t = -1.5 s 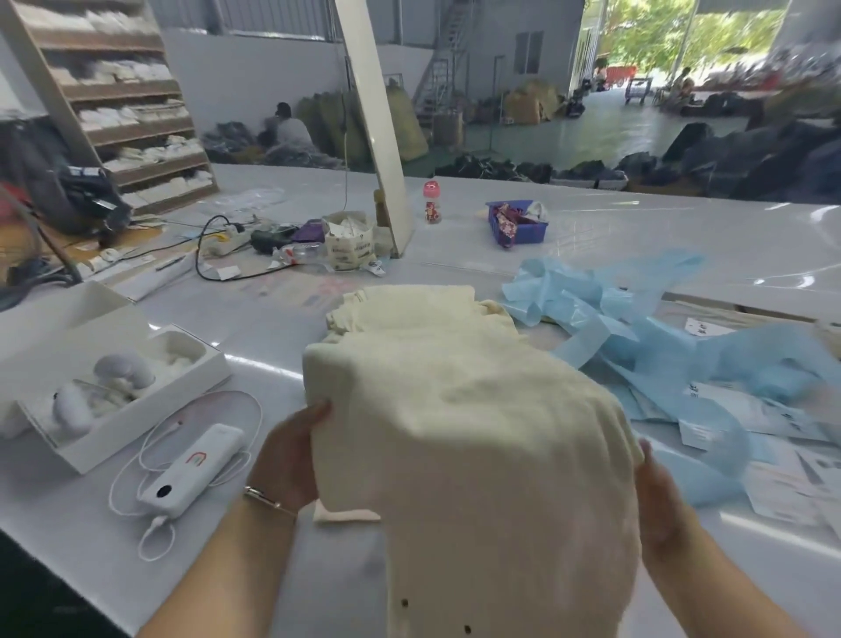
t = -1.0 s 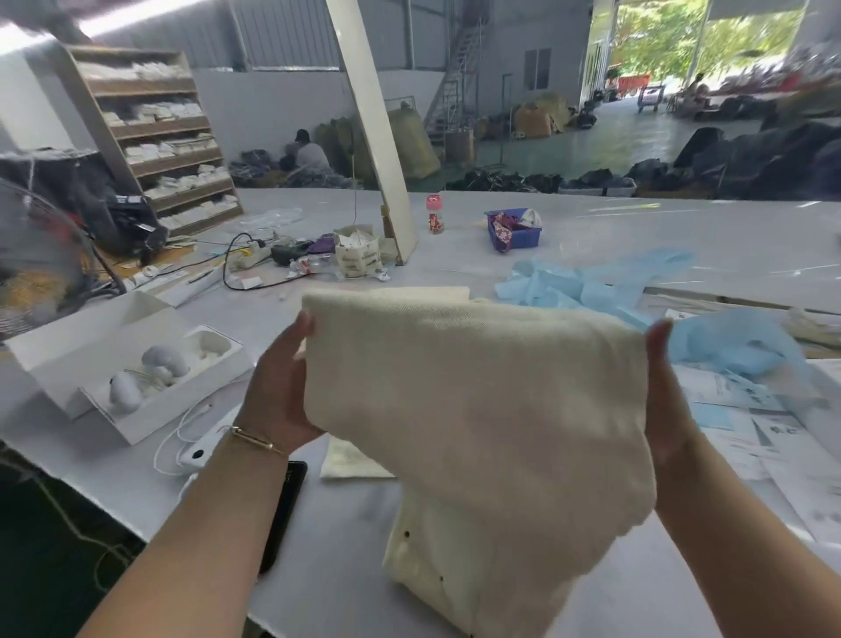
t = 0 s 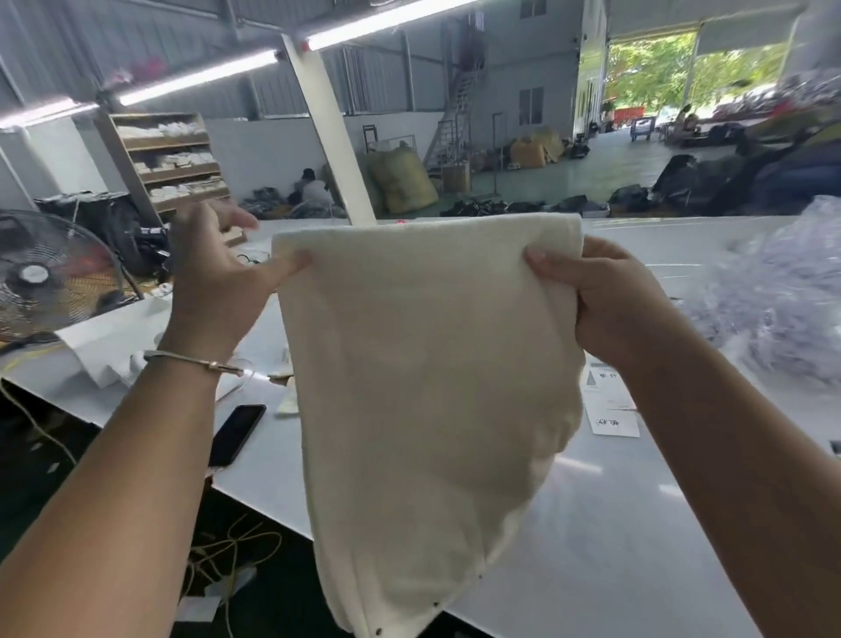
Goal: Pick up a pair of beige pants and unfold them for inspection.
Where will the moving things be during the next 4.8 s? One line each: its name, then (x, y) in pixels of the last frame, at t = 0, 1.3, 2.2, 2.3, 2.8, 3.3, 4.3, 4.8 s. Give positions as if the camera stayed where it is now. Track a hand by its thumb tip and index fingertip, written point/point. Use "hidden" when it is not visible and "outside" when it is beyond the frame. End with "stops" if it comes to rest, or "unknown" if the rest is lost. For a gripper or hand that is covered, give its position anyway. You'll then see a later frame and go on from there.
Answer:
beige pants: (427, 395) (582, 512) (550, 547) (542, 541) (515, 500) (495, 509) (498, 514) (494, 508)
left hand: (316, 248)/(266, 217) (447, 385)/(442, 401) (508, 475)/(504, 456) (513, 483)/(520, 466) (648, 476)/(655, 497) (651, 487)/(667, 507) (704, 515)/(685, 533) (684, 468)/(662, 471)
right hand: (529, 257)/(518, 249) (555, 469)/(568, 454) (685, 522)/(786, 560) (695, 525)/(768, 557) (657, 494)/(657, 483) (707, 511)/(716, 517) (719, 494)/(725, 502) (731, 525)/(711, 479)

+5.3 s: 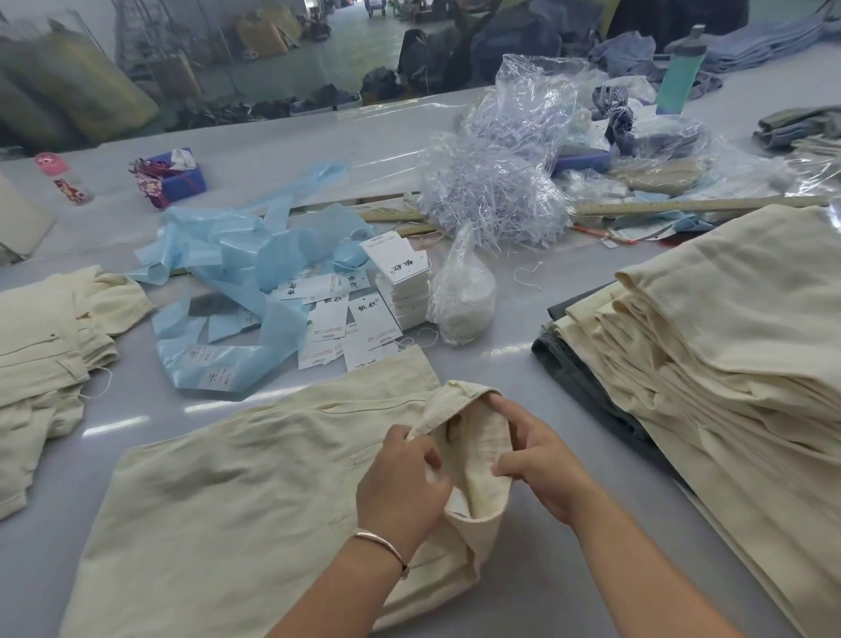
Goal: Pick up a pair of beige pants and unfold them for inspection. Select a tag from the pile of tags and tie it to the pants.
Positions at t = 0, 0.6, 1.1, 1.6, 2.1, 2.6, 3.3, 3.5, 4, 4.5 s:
beige pants: (289, 500) (280, 513) (280, 510) (273, 515) (274, 517) (334, 494) stops
light blue sticker backing strip: (243, 270) (243, 270) (243, 270) (243, 270) (243, 270) (243, 270) (258, 282) (259, 283) (249, 280) (247, 276)
small white size sticker: (219, 378) (219, 378) (219, 378) (219, 378) (219, 378) (219, 378) (219, 378) (219, 378) (197, 381) (170, 355)
left hand: (445, 467)/(441, 463) (453, 539)/(434, 439) (434, 525)/(443, 446) (438, 523)/(442, 446) (441, 519)/(442, 443) (331, 457)/(334, 428) (202, 384)/(186, 372) (192, 372)/(182, 364) (164, 367)/(166, 365) (140, 353)/(138, 349)
right hand: (499, 472)/(480, 398) (448, 530)/(455, 496) (493, 521)/(482, 520) (489, 528)/(509, 516) (488, 526)/(516, 517) (334, 392)/(348, 388) (206, 371)/(217, 361) (194, 362)/(196, 363) (186, 349)/(190, 351) (252, 291)/(263, 293)

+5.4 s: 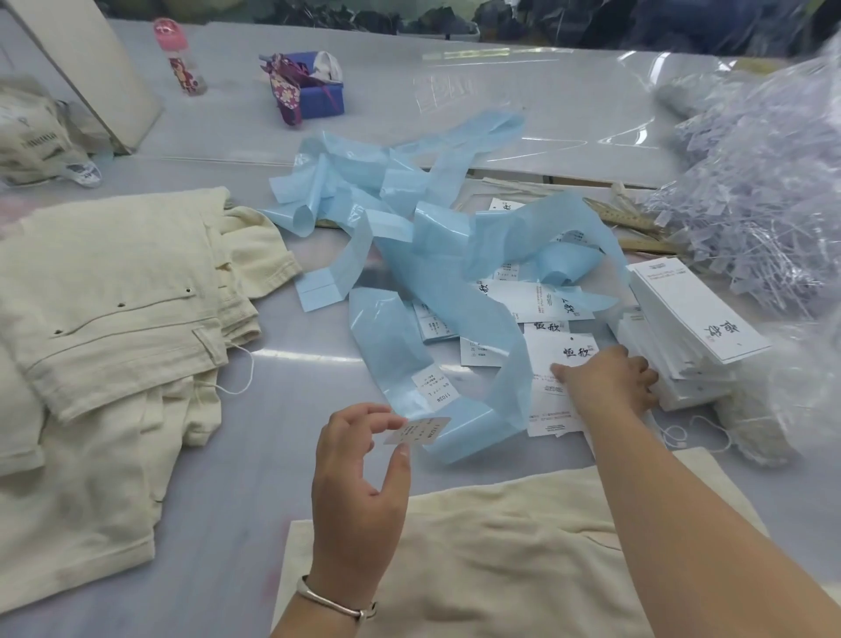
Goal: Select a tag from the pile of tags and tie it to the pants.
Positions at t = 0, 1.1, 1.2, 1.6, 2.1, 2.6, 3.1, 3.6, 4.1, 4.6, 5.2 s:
small white size sticker: (418, 430) (750, 576) (819, 616) outside outside (697, 626) (812, 612) outside outside outside outside
white printed hang tag: (618, 395) outside outside outside outside outside outside outside outside outside outside
white printed hang tag: (615, 388) outside outside outside (698, 490) (661, 446) stops
left hand: (399, 443)/(405, 419) outside/(766, 579) outside outside outside outside outside outside outside outside outside
right hand: (555, 370)/(616, 362) outside outside outside (793, 571)/(770, 501) outside outside outside outside outside outside

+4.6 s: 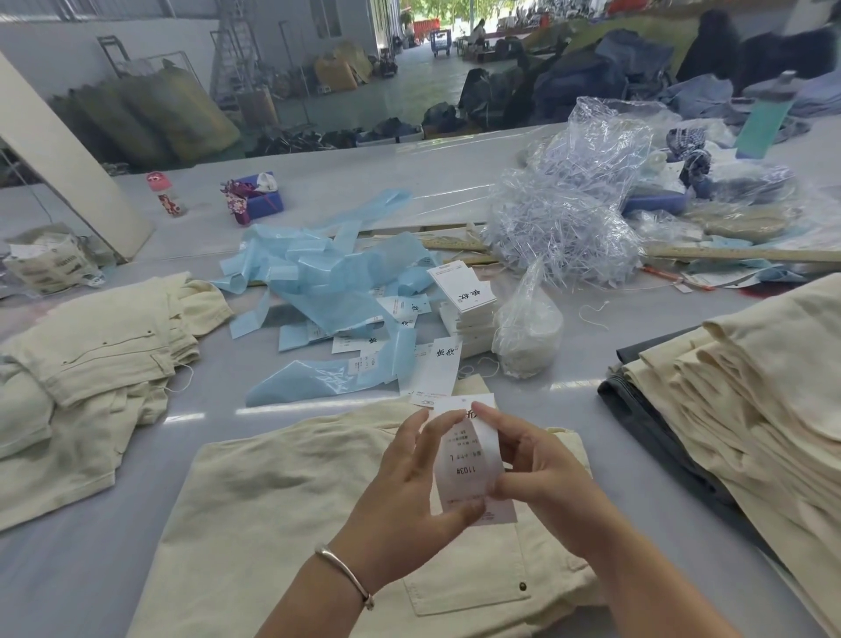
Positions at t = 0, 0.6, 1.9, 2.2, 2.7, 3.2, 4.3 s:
small white size sticker: (463, 458) (470, 457) (389, 454) (390, 463) (427, 488) (447, 516) hidden
white printed hang tag: (470, 463) (471, 461) (395, 455) (396, 470) (430, 486) (448, 510) (581, 502)
thin white tag string: (481, 367) (481, 367) (481, 361) (472, 350) (433, 417) (444, 436) (637, 475)
left hand: (488, 502)/(470, 409) (455, 468)/(424, 419) (395, 422)/(394, 426) (395, 419)/(389, 412) (423, 419)/(428, 428) (439, 436)/(449, 445) (571, 472)/(568, 464)
right hand: (489, 495)/(468, 410) (463, 441)/(471, 404) (486, 363)/(485, 358) (476, 355)/(474, 358) (437, 419)/(435, 422) (444, 437)/(448, 445) (642, 437)/(641, 444)

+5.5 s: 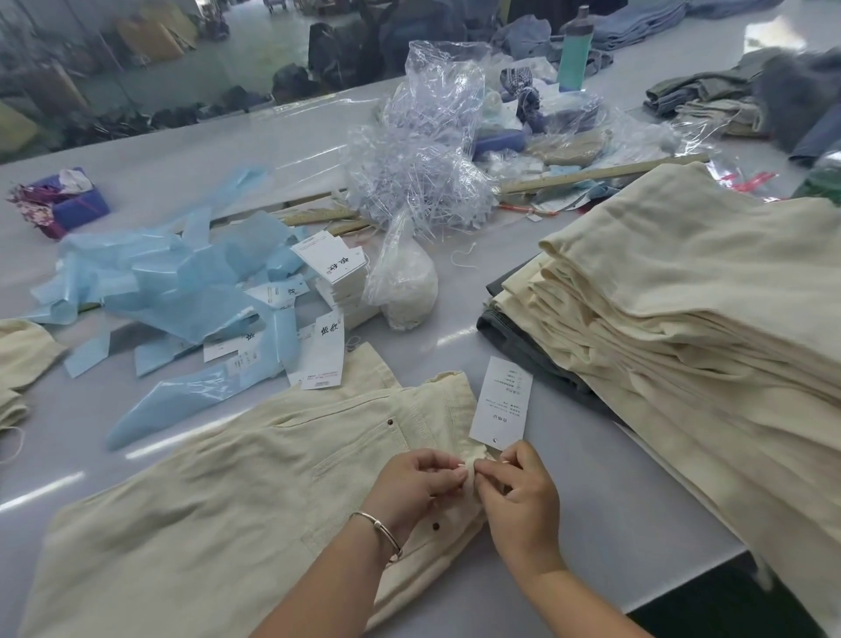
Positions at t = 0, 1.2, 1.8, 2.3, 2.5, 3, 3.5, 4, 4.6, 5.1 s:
beige pants: (269, 513) (269, 513) (269, 513) (269, 513) (269, 513) (269, 513) (269, 513) (269, 513) (318, 516) (342, 617)
white printed hang tag: (502, 403) (519, 444) (536, 440) (498, 444) (494, 446) (493, 445) (492, 446) (549, 418) (549, 418) (681, 547)
thin white tag string: (473, 463) (461, 412) (473, 430) (481, 415) (479, 416) (482, 419) (487, 426) hidden hidden hidden
left hand: (470, 475)/(466, 469) (438, 400)/(440, 401) (460, 420)/(460, 426) (475, 415)/(475, 421) (476, 418)/(475, 423) (477, 419)/(477, 427) (487, 428)/(479, 431) (407, 433)/(393, 437) outside outside/(75, 624)
right hand: (475, 475)/(472, 469) (486, 402)/(488, 383) (472, 435)/(473, 445) (484, 407)/(480, 415) (480, 410)/(475, 417) (479, 412)/(477, 418) (486, 420)/(484, 426) (440, 406)/(440, 392) (229, 508)/(242, 441) (263, 550)/(306, 518)

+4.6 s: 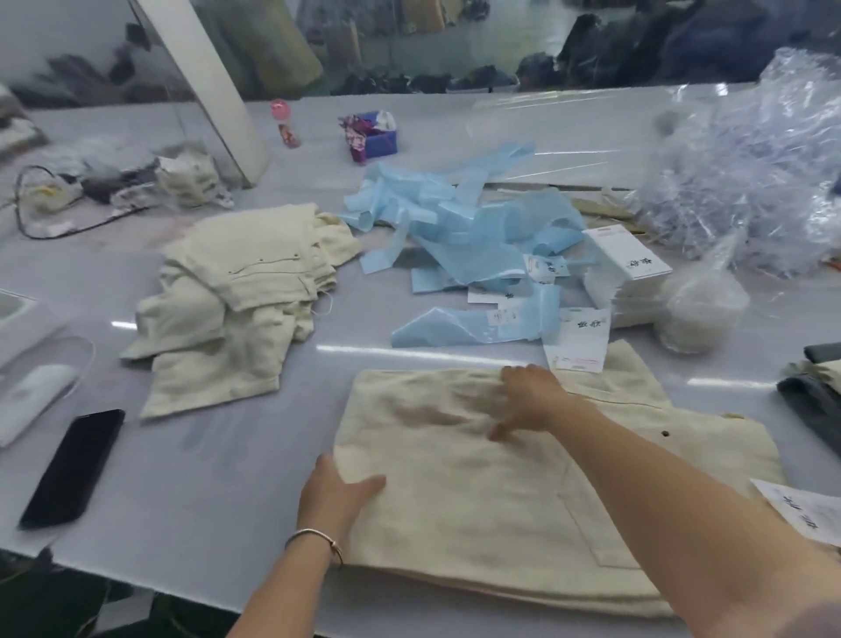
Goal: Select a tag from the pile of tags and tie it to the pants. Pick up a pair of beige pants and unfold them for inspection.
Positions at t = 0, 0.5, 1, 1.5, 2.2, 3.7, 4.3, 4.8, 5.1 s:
beige pants: (539, 480) (613, 610) hidden hidden outside hidden hidden hidden hidden
beige pants: (243, 263) (243, 263) hidden hidden hidden (292, 293) (321, 374) (318, 372) (306, 364)
white printed hang tag: (802, 510) outside outside hidden hidden hidden hidden hidden hidden
left hand: (382, 477)/(351, 468) (456, 485)/(459, 464) outside unknown
right hand: (487, 433)/(503, 383) (559, 488)/(594, 482) unknown

